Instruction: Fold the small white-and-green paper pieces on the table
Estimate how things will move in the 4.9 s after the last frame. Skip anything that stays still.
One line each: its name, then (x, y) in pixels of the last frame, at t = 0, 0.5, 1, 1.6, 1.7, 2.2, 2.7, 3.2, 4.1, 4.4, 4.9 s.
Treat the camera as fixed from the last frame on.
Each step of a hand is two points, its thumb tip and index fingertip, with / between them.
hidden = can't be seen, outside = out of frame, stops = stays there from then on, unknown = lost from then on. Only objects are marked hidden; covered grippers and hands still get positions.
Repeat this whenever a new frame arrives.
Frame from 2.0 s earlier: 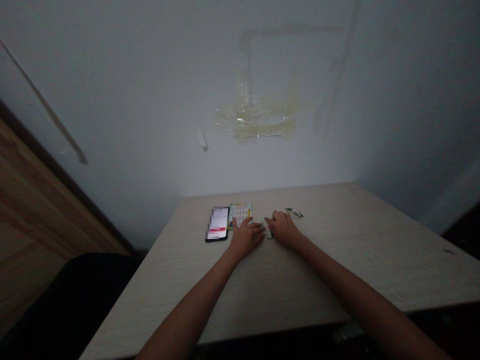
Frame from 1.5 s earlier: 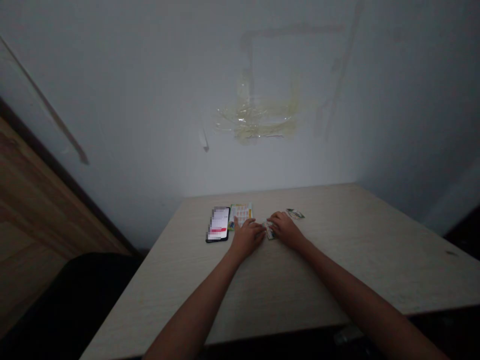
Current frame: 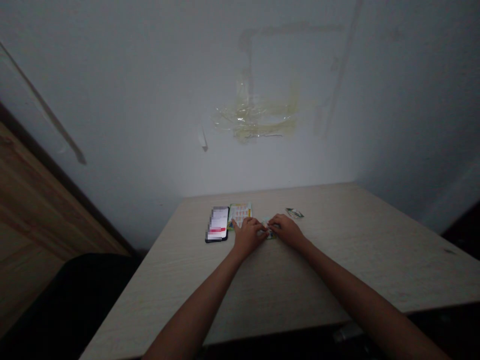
right hand: (270, 226)/(268, 226) (269, 226)/(269, 226) (269, 228)/(269, 225) (271, 236)/(267, 226) (272, 238)/(267, 226) (274, 231)/(270, 228) (272, 234)/(269, 233) (272, 228)/(270, 227) stops

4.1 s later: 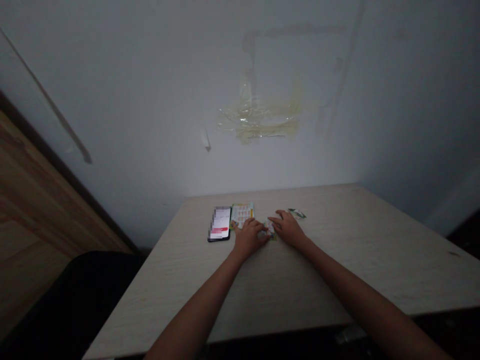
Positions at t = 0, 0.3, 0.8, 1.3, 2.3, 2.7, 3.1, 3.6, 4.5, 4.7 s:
right hand: (274, 224)/(269, 218) (274, 227)/(269, 221) (273, 226)/(273, 226) (273, 228)/(273, 225) (273, 239)/(271, 226) (273, 240)/(271, 225) (275, 232)/(272, 231) (275, 227)/(273, 227) (275, 223)/(271, 217) (275, 225)/(272, 219)

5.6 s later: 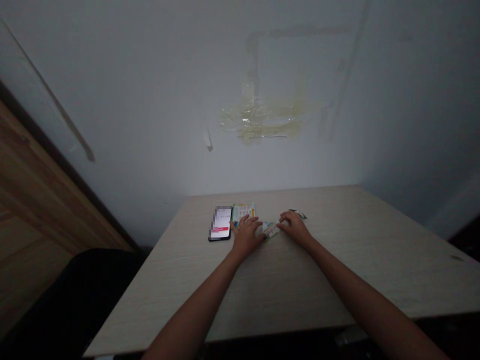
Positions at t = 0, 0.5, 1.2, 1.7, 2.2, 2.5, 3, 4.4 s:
left hand: (265, 234)/(263, 225) (261, 230)/(266, 223) (268, 236)/(270, 231) (267, 236)/(270, 231) (267, 236)/(270, 231) (268, 236)/(270, 232) (269, 237)/(270, 230) (270, 236)/(275, 228)
right hand: (278, 224)/(281, 223) (278, 223)/(277, 222) (279, 228)/(276, 227) (280, 229)/(280, 230) (280, 230)/(278, 232) stops

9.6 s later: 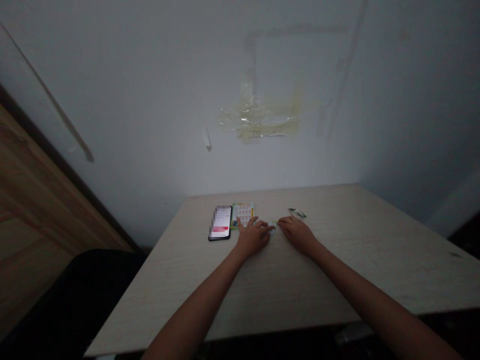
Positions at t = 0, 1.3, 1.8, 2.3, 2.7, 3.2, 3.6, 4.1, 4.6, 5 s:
right hand: (282, 227)/(276, 225) (281, 233)/(274, 232) (282, 231)/(275, 229) (280, 234)/(274, 227) (274, 236)/(273, 230) (279, 228)/(276, 224) stops

